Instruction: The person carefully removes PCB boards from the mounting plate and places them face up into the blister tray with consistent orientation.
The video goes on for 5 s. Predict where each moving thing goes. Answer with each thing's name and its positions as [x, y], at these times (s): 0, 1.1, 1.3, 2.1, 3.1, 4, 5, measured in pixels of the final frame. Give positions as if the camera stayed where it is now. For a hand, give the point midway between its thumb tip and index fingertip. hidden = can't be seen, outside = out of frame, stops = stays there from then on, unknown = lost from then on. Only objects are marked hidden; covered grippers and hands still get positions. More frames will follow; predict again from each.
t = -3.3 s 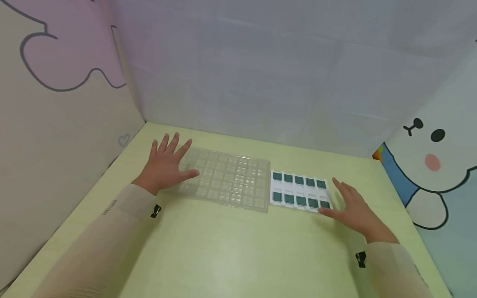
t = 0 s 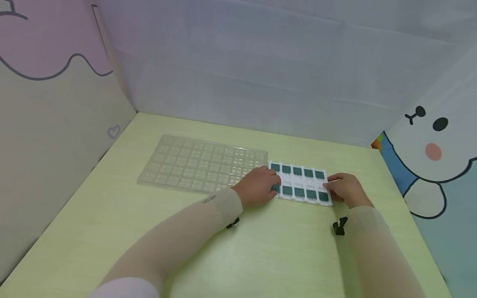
small green square PCB: [276, 189] [277, 189] [278, 189] [279, 189] [269, 182] [258, 184] [258, 191]
left hand: [276, 190] [274, 190] [274, 190] [274, 191] [267, 185] [258, 186] [256, 193]

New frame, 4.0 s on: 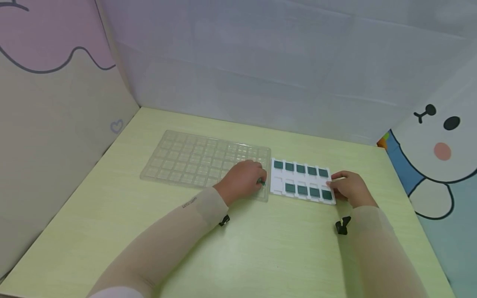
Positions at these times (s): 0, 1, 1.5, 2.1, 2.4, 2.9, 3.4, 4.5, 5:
small green square PCB: [261, 181] [261, 189] [262, 191] stops
left hand: [260, 184] [259, 191] [260, 193] [259, 193] [259, 194] [258, 193] [260, 190] [272, 180] [275, 168]

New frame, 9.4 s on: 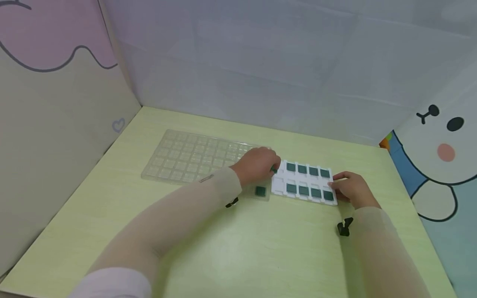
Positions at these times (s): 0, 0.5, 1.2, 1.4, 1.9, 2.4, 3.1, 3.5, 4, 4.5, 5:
small green square PCB: [274, 170] [266, 176] [251, 180] [249, 180] [250, 183] [251, 187] [252, 190] [251, 190] hidden hidden hidden
left hand: [273, 172] [266, 179] [250, 183] [248, 183] [249, 187] [249, 189] [250, 191] [249, 192] [249, 192] [253, 190] [262, 189]

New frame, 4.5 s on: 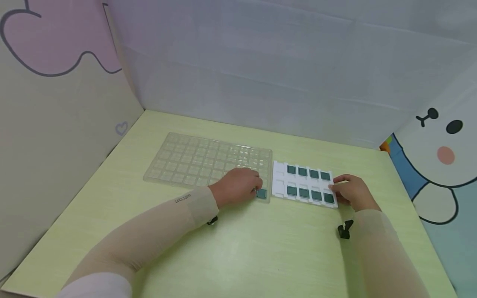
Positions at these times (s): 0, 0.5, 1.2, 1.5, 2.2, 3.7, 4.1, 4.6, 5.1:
left hand: [254, 192] [263, 191] [278, 193] [283, 191] [291, 188] [299, 191] [296, 192] stops

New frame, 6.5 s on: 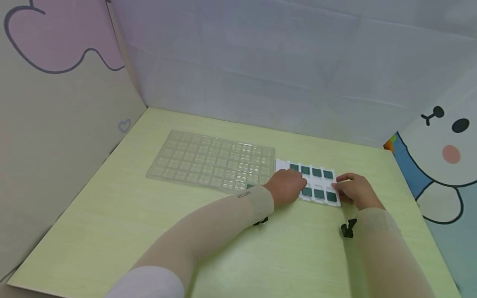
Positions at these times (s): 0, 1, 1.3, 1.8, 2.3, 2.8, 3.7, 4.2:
small green square PCB: hidden hidden hidden [290, 189] [283, 184] [275, 180] [257, 177] [246, 175]
left hand: [298, 190] [295, 190] [294, 192] [285, 189] [280, 186] [272, 182] [255, 177] [243, 175]

